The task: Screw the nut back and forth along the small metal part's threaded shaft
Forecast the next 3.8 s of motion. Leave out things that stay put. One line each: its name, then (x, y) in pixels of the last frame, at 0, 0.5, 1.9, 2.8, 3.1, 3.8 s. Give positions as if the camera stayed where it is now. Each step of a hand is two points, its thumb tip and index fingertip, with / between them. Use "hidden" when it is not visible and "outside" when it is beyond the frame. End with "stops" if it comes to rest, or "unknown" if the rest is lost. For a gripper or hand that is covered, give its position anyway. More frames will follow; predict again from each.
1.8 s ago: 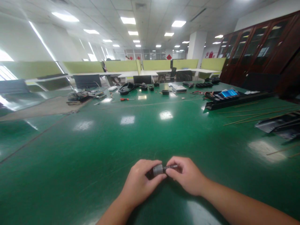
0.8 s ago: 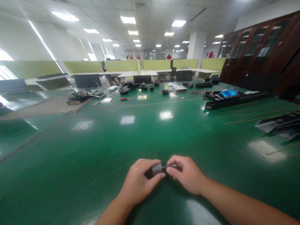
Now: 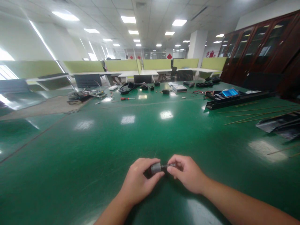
small cylindrical metal part with threaded shaft and nut: (157, 168) (157, 168) (156, 167) (153, 166) (153, 165) (153, 161)
left hand: (161, 173)/(161, 163) (160, 172)/(160, 163) (159, 171)/(159, 161) (157, 170)/(157, 161) (157, 169)/(156, 161) (157, 165)/(157, 158)
right hand: (168, 170)/(169, 170) (169, 170)/(169, 170) (169, 168)/(170, 168) (169, 167)/(170, 167) (169, 166)/(170, 167) (169, 163)/(171, 164)

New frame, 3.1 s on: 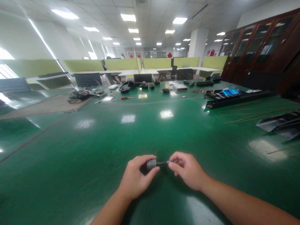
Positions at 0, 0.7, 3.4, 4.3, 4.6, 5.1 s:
right hand: (169, 165)/(170, 165) (169, 161)/(171, 163) (172, 193)/(160, 193) (170, 197)/(160, 195) (170, 196)/(159, 195) (168, 168)/(168, 160)

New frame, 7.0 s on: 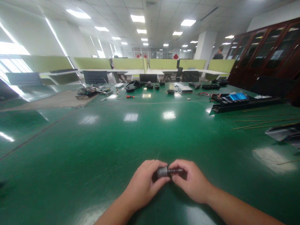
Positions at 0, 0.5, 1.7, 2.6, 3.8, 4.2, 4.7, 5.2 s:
small cylindrical metal part with threaded shaft and nut: (164, 172) (164, 173) (164, 172) (162, 171) (159, 169) (159, 169) (157, 169) (154, 165)
left hand: (167, 179)/(168, 169) (167, 180)/(168, 170) (166, 178)/(167, 169) (164, 177)/(165, 168) (162, 175)/(163, 165) (162, 174)/(162, 165) (161, 174)/(161, 165) (157, 168)/(158, 161)
right hand: (173, 176)/(169, 175) (172, 176)/(169, 175) (171, 175)/(170, 175) (171, 172)/(171, 174) (172, 171)/(171, 173) (172, 170)/(172, 173) (172, 170)/(172, 173) (175, 162)/(176, 168)

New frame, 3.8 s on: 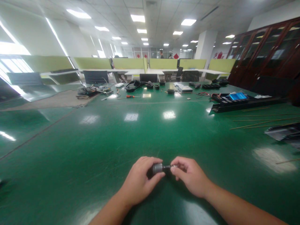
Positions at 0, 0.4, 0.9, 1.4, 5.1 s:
small cylindrical metal part with threaded shaft and nut: (159, 167) (158, 167) (157, 167) (153, 163) hidden
left hand: (162, 174)/(162, 164) (161, 173)/(161, 164) (160, 172)/(160, 164) (157, 167)/(157, 159) unknown
right hand: (171, 169)/(171, 172) (172, 169)/(171, 172) (171, 168)/(171, 172) (174, 161)/(175, 166) (168, 189)/(160, 192)

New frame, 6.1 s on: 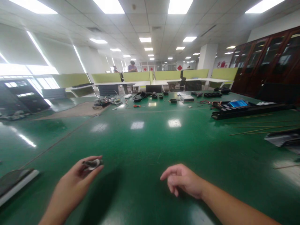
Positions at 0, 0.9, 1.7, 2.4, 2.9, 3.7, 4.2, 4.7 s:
small cylindrical metal part with threaded shaft and nut: (93, 164) (161, 167) stops
left hand: (104, 161)/(100, 158) (162, 172)/(164, 164) (164, 176)/(166, 169) (163, 175)/(165, 167) stops
right hand: (167, 181)/(162, 181) (171, 177)/(167, 160) (170, 175)/(165, 167) (168, 173)/(165, 172) (168, 172)/(166, 173) (168, 172)/(167, 173) stops

